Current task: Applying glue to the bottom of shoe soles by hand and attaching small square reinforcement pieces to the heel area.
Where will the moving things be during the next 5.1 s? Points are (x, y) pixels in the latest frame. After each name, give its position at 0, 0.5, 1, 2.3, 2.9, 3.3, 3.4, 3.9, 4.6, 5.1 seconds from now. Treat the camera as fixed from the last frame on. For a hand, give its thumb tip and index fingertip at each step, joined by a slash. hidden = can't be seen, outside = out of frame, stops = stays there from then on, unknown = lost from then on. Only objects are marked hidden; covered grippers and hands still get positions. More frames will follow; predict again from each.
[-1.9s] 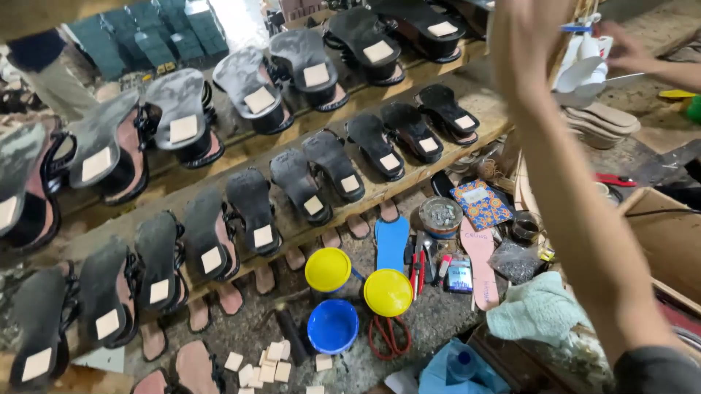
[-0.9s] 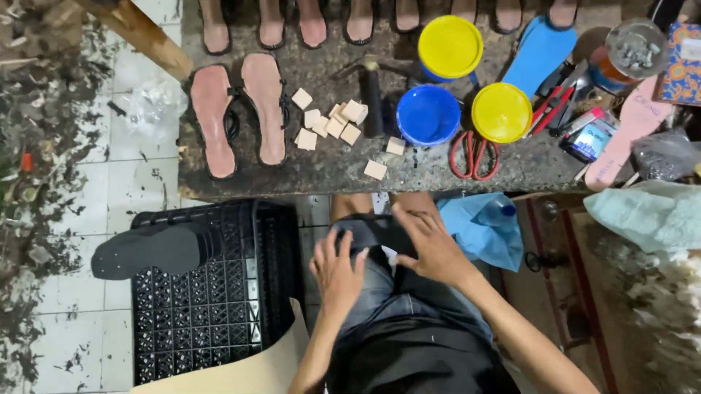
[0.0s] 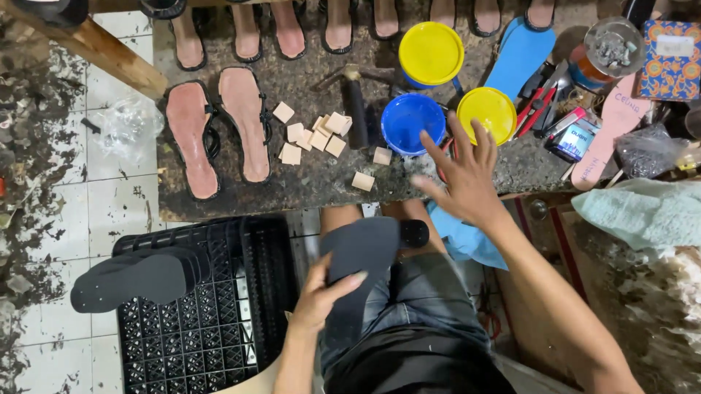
black shoe sole: (356, 268) (360, 264) (384, 272) (380, 264) (387, 269) (387, 274) (387, 273) (379, 276) (370, 267) (354, 246)
left hand: (359, 280)/(349, 255) (325, 238)/(379, 225) (341, 268)/(370, 243) (299, 261)/(368, 223) (361, 333)/(386, 246) (361, 329)/(390, 244) (362, 324)/(399, 255) (323, 300)/(370, 241) (326, 243)/(379, 233) (322, 268)/(341, 228)
right hand: (412, 186)/(419, 135) (411, 163)/(425, 134) (405, 294)/(389, 222) (388, 291)/(377, 250) (397, 296)/(389, 222) (396, 316)/(376, 236) (394, 321)/(372, 240) (389, 336)/(375, 238) (398, 184)/(403, 136) (427, 154)/(421, 151)

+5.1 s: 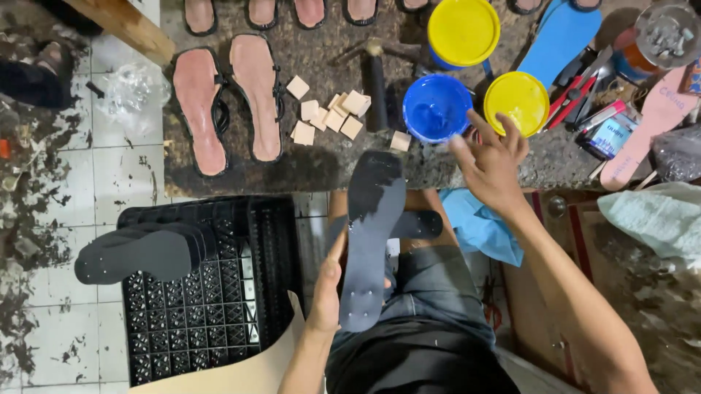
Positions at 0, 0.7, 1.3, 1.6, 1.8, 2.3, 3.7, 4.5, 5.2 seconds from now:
black shoe sole: (369, 241) (414, 267) (389, 227) (409, 246) (414, 250) (400, 233) (405, 209) (390, 201) (388, 218)
left hand: (336, 265)/(355, 220) (356, 325)/(402, 240) (311, 269)/(373, 219) (322, 300)/(387, 235) (327, 302)/(395, 236) (306, 279)/(383, 221) (291, 239)/(384, 184) (283, 226)/(368, 174) (398, 280)/(355, 224)
right hand: (455, 145)/(447, 141) (424, 315)/(413, 207) (393, 368)/(386, 306) (410, 346)/(397, 263) (413, 340)/(397, 257) (404, 366)/(389, 288) (403, 381)/(386, 276) (402, 374)/(393, 293) (439, 201)/(455, 154)

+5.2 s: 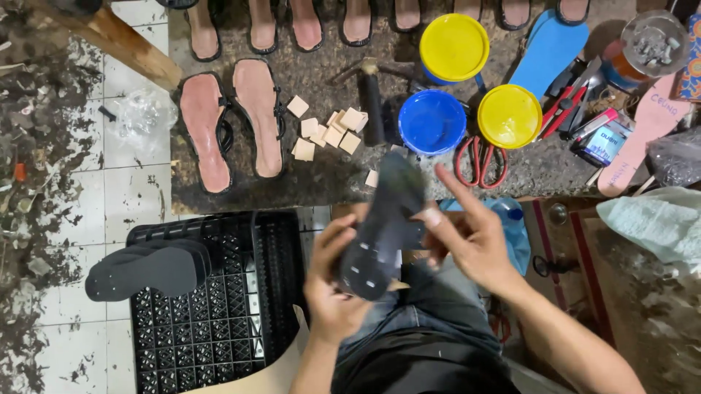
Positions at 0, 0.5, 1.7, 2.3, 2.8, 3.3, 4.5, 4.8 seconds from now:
black shoe sole: (383, 228) (359, 276) (374, 299) (381, 300) (370, 294) (365, 262) (385, 259) (389, 256)
left hand: (394, 288)/(351, 234) (323, 229)/(347, 207) (357, 245)/(385, 231) (364, 238)/(383, 208) (354, 228)/(384, 224) (346, 241)/(369, 215) (365, 238)/(384, 197) (370, 237)/(374, 194)
right hand: (433, 211)/(447, 165) (419, 143)/(435, 114) (399, 359)/(380, 286) (402, 357)/(384, 280) (423, 181)/(425, 134) (444, 161)/(438, 157) (390, 381)/(371, 304) (390, 370)/(373, 293)

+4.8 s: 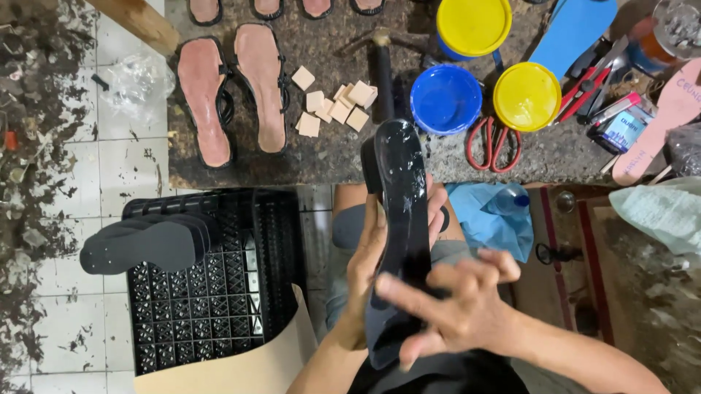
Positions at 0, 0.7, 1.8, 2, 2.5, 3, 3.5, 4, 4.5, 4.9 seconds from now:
black shoe sole: (402, 243) (364, 222) (395, 212) (392, 209) (388, 204) (385, 219) (367, 229) (331, 253) (339, 268) (357, 291)
small beige square piece: (389, 159) (389, 159) (389, 159) (389, 159) (389, 159) (389, 159) (389, 159) (382, 160) (397, 226) (390, 229)
left hand: (383, 222)/(387, 177) (337, 198)/(367, 168) (372, 191)/(424, 179) (365, 186)/(424, 176) (362, 184)/(416, 175) (363, 201)/(401, 175) (347, 209)/(387, 189) (313, 236)/(327, 207) (330, 229)/(342, 197) (358, 249)/(368, 214)
right hand: (400, 362)/(383, 281) (441, 129)/(451, 110) (397, 369)/(363, 287) (395, 367)/(362, 292) (396, 378)/(357, 303) (393, 332)/(376, 243) (373, 348)/(361, 254) (386, 172)/(382, 133) (409, 222)/(407, 173) (394, 235)/(404, 204)

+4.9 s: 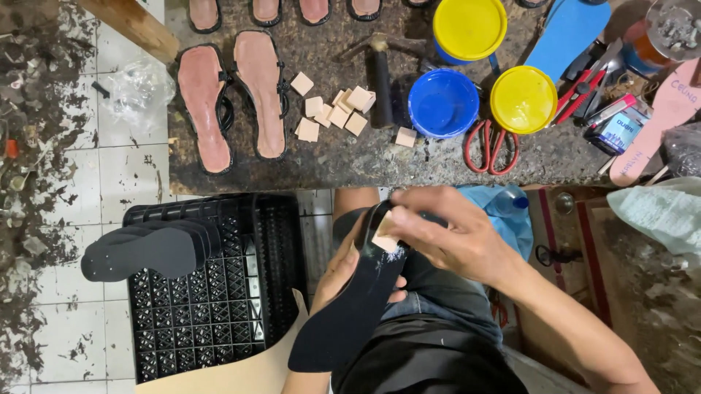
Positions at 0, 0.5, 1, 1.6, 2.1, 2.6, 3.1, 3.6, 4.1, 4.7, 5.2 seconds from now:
black shoe sole: (356, 293) (365, 293) (353, 280) (368, 275) (368, 283) (357, 273) (420, 212) (638, 21) hidden hidden hidden
black shoe sole: (348, 225) (348, 225) (348, 225) (348, 225) (348, 225) (348, 225) (395, 218) (427, 213) (407, 209) (418, 207) (421, 292)
small beige square piece: (388, 231) (406, 237) (380, 220) (395, 213) (408, 221) (417, 233) (487, 236) (653, 60) hidden hidden hidden
left hand: (357, 252)/(366, 216) (370, 259)/(380, 223) (343, 234)/(381, 226) (360, 229)/(376, 199) (371, 238)/(390, 205) (390, 226)/(409, 228) (426, 225)/(438, 244) (443, 220)/(440, 205) (430, 211)/(428, 204) (426, 214)/(414, 200) (391, 273)/(384, 256)
right hand: (392, 237)/(401, 206) (400, 240)/(407, 164) (420, 156)/(432, 105) (460, 221)/(423, 186) (415, 289)/(398, 227) (450, 255)/(479, 165) (485, 263)/(536, 196) (597, 76)/outside unknown

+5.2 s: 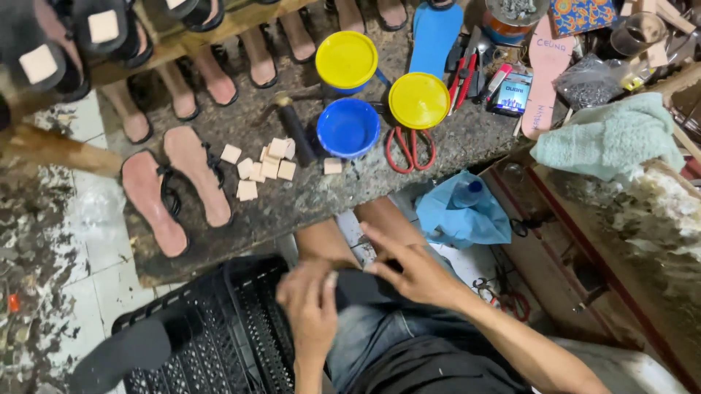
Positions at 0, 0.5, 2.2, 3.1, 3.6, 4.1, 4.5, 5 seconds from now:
black shoe sole: (353, 288) (288, 306) (340, 287) (320, 278) (336, 262) (342, 282) (345, 284) (342, 279)
left hand: (327, 280)/(319, 267) (267, 311)/(309, 259) (306, 318)/(322, 273) (248, 299)/(313, 238) (356, 322)/(352, 255) (339, 343)/(356, 270) (335, 345)/(357, 274) (340, 326)/(361, 266)
right hand: (370, 273)/(361, 226) (347, 231)/(344, 190) (333, 332)/(313, 254) (332, 315)/(308, 275) (353, 235)/(361, 170) (354, 326)/(310, 261) (368, 258)/(327, 205) (348, 323)/(307, 259)

